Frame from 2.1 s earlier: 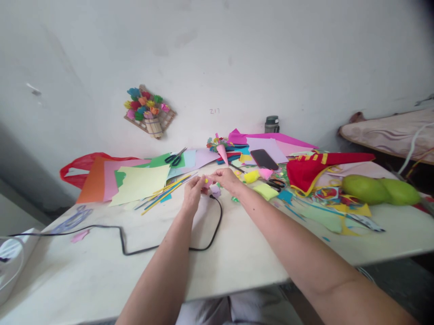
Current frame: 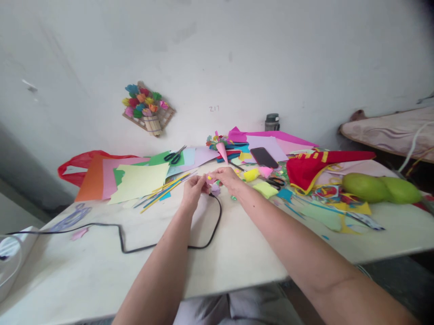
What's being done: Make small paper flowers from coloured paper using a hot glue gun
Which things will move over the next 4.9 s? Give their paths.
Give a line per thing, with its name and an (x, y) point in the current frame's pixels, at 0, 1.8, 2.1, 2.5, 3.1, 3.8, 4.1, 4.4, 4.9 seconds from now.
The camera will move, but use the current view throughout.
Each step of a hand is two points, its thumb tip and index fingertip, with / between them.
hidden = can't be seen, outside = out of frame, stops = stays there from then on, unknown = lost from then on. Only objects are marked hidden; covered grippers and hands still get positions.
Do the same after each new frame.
small pink paper flower: (210, 179) (200, 171) (205, 173) (206, 174) stops
tiny yellow clay ball: (210, 178) (199, 171) (204, 172) (206, 174) stops
left hand: (207, 175)/(207, 184) (196, 172)/(197, 181) (201, 173)/(200, 183) stops
right hand: (208, 173)/(211, 177) (227, 160)/(225, 164) (209, 169)/(209, 177) (208, 174)/(209, 178) (206, 176)/(207, 182) (206, 176)/(208, 180) (205, 178)/(208, 179) (207, 174)/(210, 178) (208, 174)/(210, 177)

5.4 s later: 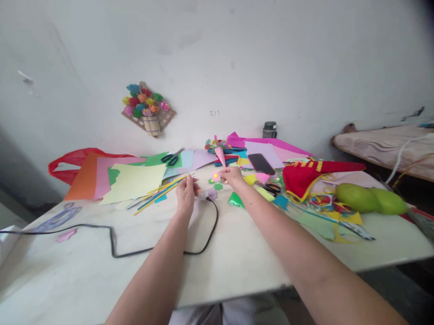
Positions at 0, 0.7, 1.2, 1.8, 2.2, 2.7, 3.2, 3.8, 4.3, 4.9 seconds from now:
small pink paper flower: (216, 177) (207, 176) stops
tiny yellow clay ball: (216, 176) (206, 176) stops
left hand: (191, 174)/(197, 181) (195, 179)/(191, 185) (191, 181)/(190, 188) (193, 178)/(194, 184) (199, 182)/(196, 186) (211, 180)/(211, 186) (212, 178)/(207, 181) (211, 178)/(207, 181) (211, 180)/(208, 186) (216, 195)/(223, 192)
right hand: (218, 173)/(218, 174) (208, 175)/(209, 174) (211, 171)/(210, 171) (223, 168)/(219, 170) (222, 173)/(219, 170) (210, 177)/(209, 170) (211, 178)/(210, 171) (209, 179)/(210, 182) (247, 163)/(250, 167) (256, 180)/(261, 178)

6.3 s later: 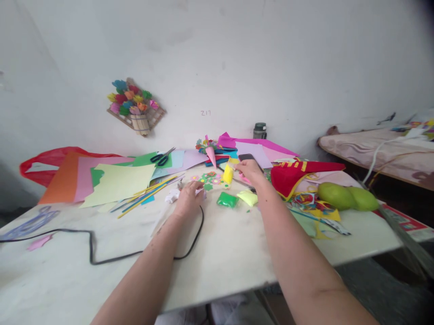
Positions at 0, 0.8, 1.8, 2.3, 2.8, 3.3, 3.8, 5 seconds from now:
bag of bright yellow clay: (228, 174) (195, 190) (194, 189) (195, 188) (195, 190) (198, 185) (196, 183) (193, 182)
left hand: (202, 191)/(206, 187) (203, 189)/(205, 187) (193, 177)/(202, 185) (198, 180)/(202, 187) (194, 179)/(202, 187) (206, 191)/(197, 177) (202, 187)/(196, 178) (200, 186)/(196, 178)
right hand: (233, 166)/(236, 169) (206, 177)/(208, 180) (201, 178)/(200, 176) (202, 180)/(202, 178) (202, 180)/(199, 182) (204, 179)/(208, 183) (200, 176)/(205, 181) (204, 182)/(204, 183)

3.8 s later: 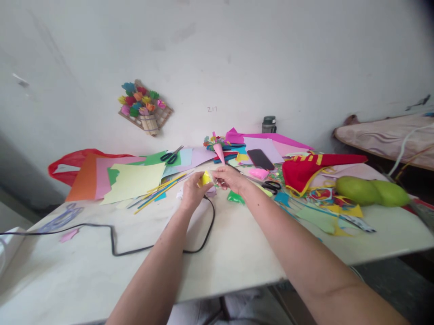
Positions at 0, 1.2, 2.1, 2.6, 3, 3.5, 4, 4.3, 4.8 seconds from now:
right hand: (209, 172)/(214, 177) (214, 179)/(213, 179) (212, 179)/(214, 181) (216, 181)/(216, 183) stops

